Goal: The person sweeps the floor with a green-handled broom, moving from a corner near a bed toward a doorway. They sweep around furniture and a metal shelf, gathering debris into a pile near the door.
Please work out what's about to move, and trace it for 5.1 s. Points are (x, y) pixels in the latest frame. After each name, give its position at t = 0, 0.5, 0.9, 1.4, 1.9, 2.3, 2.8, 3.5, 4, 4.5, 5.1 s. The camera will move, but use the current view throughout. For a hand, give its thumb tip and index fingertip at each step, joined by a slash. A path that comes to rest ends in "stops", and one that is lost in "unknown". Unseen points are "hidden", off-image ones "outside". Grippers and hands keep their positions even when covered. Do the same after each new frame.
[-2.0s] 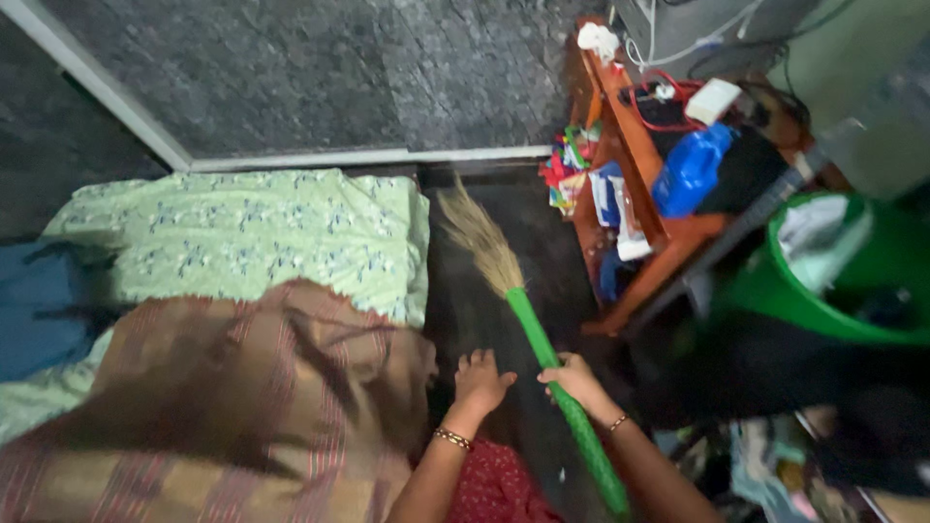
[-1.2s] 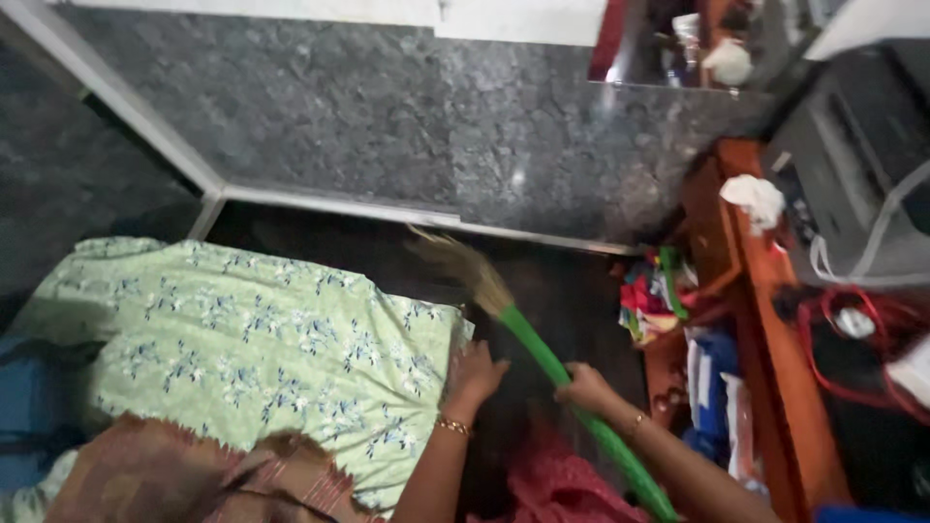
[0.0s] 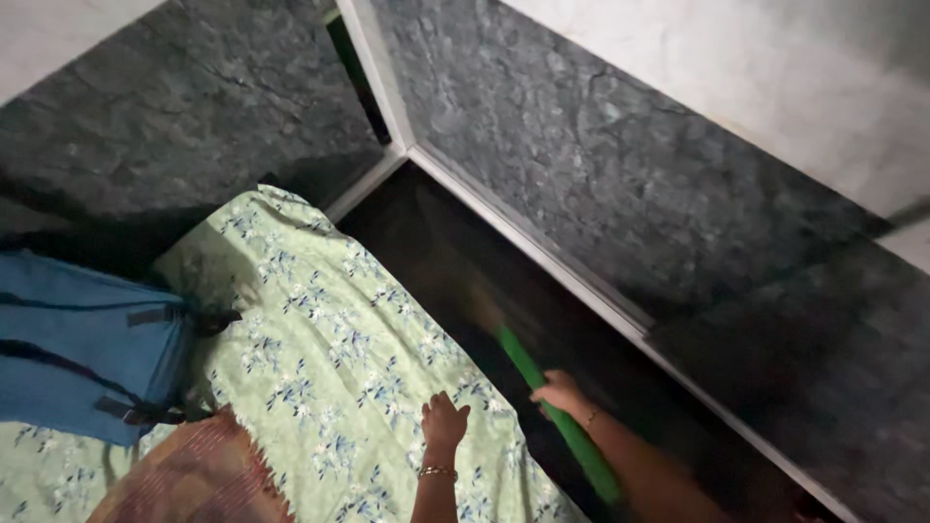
green-handled grass broom: (516, 353) (448, 315) (447, 271) (436, 267) (449, 353) (550, 385) (662, 506) outside outside outside outside
left hand: (471, 408)/(445, 393) (459, 391)/(426, 355) (461, 394)/(428, 359) (461, 390)/(424, 351) (464, 401)/(438, 361) (492, 436)/(469, 404) (545, 463)/(526, 431) outside/(537, 501) outside/(561, 487) (623, 517)/(611, 483) (880, 490)/(868, 452)
right hand: (529, 396)/(531, 390) (460, 340)/(462, 335) (452, 304)/(452, 306) (446, 285)/(444, 296) (423, 381)/(423, 371) (585, 399)/(574, 408) outside outside outside outside outside

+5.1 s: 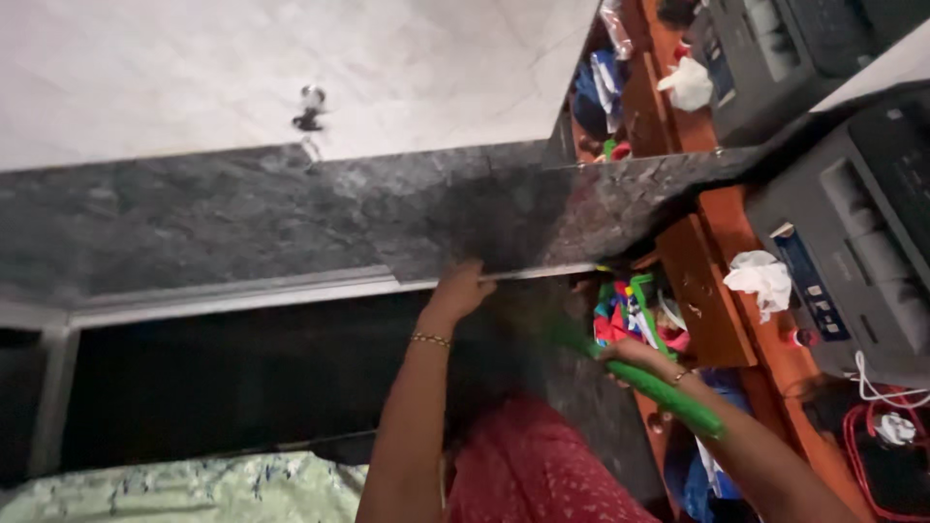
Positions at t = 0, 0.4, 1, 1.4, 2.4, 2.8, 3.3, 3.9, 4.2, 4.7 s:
green-handled grass broom: (596, 352) (616, 350) (504, 364) (457, 346) (492, 373) (503, 463) (491, 355) (560, 493) outside outside
left hand: (493, 286)/(480, 267) (549, 248)/(540, 232) (506, 241)/(522, 221) (498, 241)/(514, 223) (486, 250)/(497, 235) (495, 281)/(509, 265) (532, 333)/(548, 319) (590, 386)/(609, 374) (621, 442)/(656, 442) (715, 484)/(780, 506)
right hand: (593, 361)/(597, 371) (624, 355)/(625, 364) (506, 389)/(494, 393) (452, 375)/(442, 374) (476, 396)/(478, 394) (493, 468)/(478, 458) (471, 383)/(469, 385) (544, 518)/(533, 510) outside outside

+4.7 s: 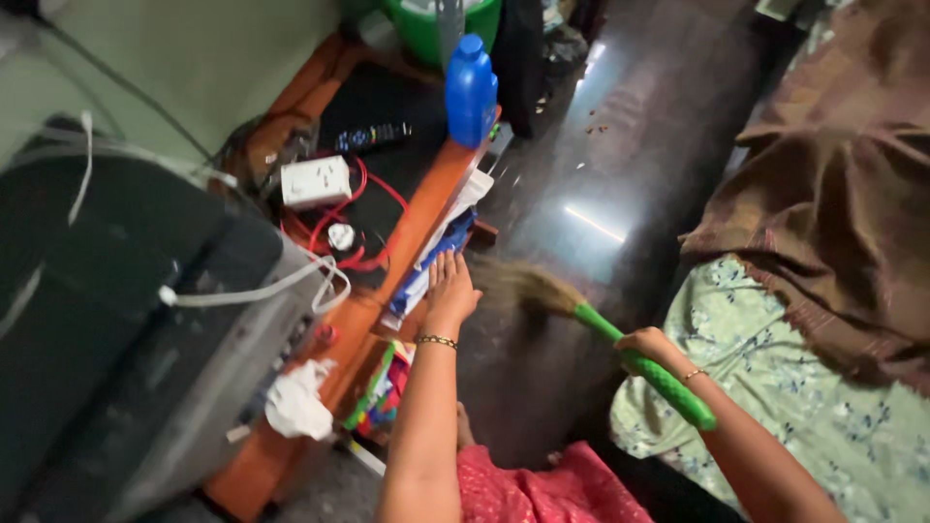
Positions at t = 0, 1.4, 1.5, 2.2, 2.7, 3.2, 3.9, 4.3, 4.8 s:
green-handled grass broom: (599, 323) (580, 255) (567, 274) (543, 250) (565, 312) (620, 224) (610, 172) (608, 211) (623, 179)
left hand: (481, 293)/(455, 251) (443, 214)/(452, 185) (444, 209)/(451, 185) (444, 205)/(454, 183) (450, 214)/(450, 191) (466, 201)/(461, 201) (521, 161)/(514, 149) (524, 135)/(517, 116) (525, 146)/(507, 117)
right hand: (613, 342)/(616, 351) (557, 272)/(554, 280) (533, 285)/(528, 291) (532, 267)/(535, 275) (538, 287)/(548, 269) (593, 228)/(596, 233) (601, 191)/(604, 197) (625, 264)/(631, 257) (625, 216)/(630, 214)

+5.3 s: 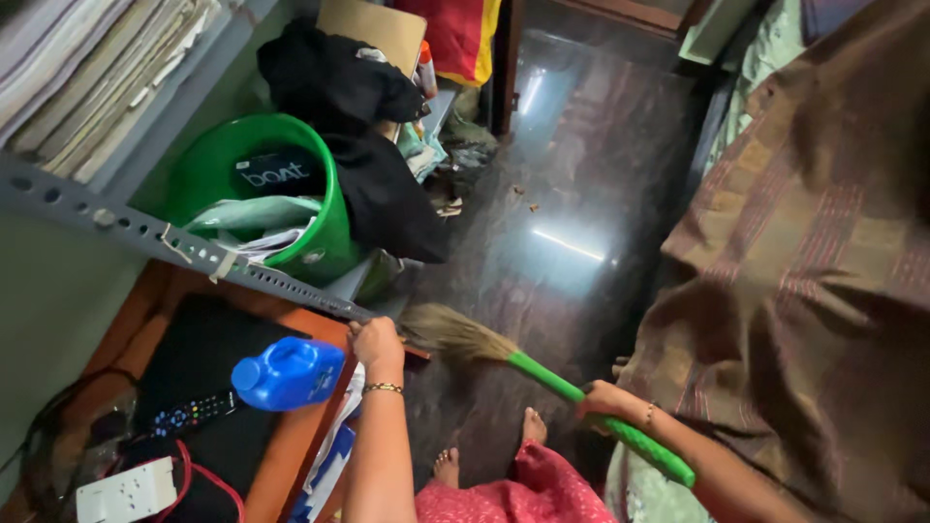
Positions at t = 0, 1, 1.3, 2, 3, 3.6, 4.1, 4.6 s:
green-handled grass broom: (541, 375) (501, 343) (524, 278) (491, 309) (525, 261) (544, 295) (528, 328) (494, 397)
left hand: (385, 332)/(382, 331) (407, 327)/(370, 325) (400, 327)/(385, 329) (465, 295)/(447, 300) (479, 323)/(464, 324) (462, 331)/(447, 323) (445, 335)/(432, 324) (466, 347)/(459, 339)
right hand: (575, 413)/(580, 414) (527, 370)/(521, 358) (531, 308)/(532, 300) (528, 347)/(530, 332) (532, 304)/(538, 299) (534, 351)/(549, 341) (494, 349)/(495, 356) (473, 415)/(481, 406)

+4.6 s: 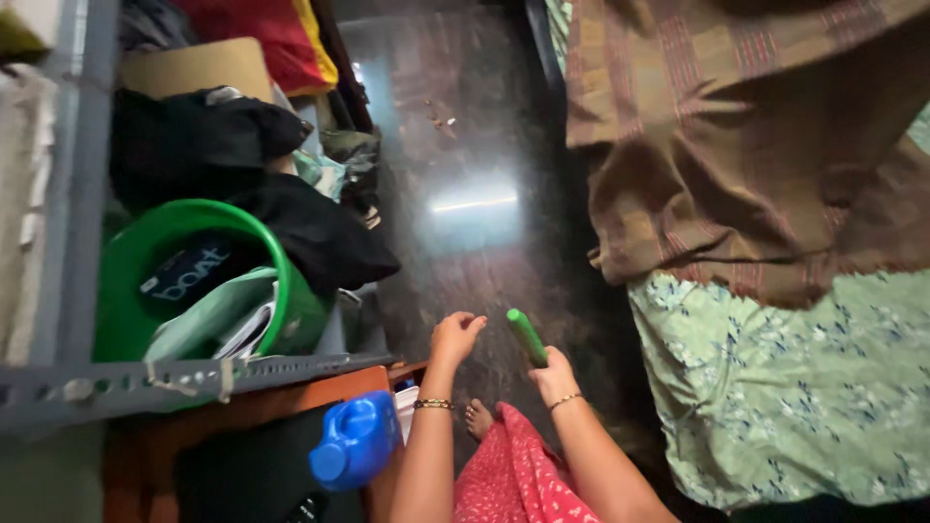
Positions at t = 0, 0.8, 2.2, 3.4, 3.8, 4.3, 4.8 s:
green-handled grass broom: (532, 344) (511, 229) (500, 180) (571, 175) (554, 142) (455, 88) (472, 144)
left hand: (483, 319)/(470, 318) (452, 272)/(447, 266) (382, 132)/(382, 133) (477, 142)/(472, 131) (479, 154)/(474, 145) (455, 115)/(449, 110) (385, 100)/(376, 100)
right hand: (525, 370)/(526, 359) (496, 258)/(493, 266) (465, 174)/(466, 177) (568, 161)/(567, 164) (543, 159)/(563, 141) (459, 135)/(464, 122) (429, 162)/(432, 164)

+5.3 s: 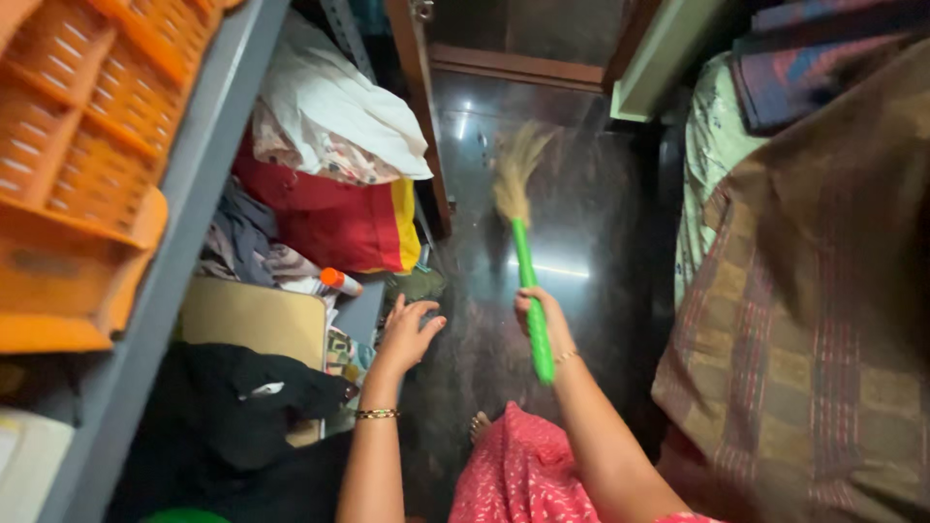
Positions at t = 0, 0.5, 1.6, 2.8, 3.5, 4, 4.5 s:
green-handled grass broom: (523, 254) (547, 239) (633, 258) (659, 203) (607, 216) (545, 181) (514, 133)
wooden door with metal latch: (418, 102) (418, 102) (406, 56) (437, 49) outside outside outside
left hand: (442, 320)/(434, 305) (458, 270)/(452, 259) (473, 68)/(444, 28) (468, 2)/outside outside outside (501, 92)/(502, 79)
right hand: (522, 292)/(531, 305) (532, 264)/(541, 266) (701, 290)/(682, 271) (734, 246)/(718, 232) (654, 247)/(637, 226) (562, 207)/(555, 188) (527, 157)/(524, 154)

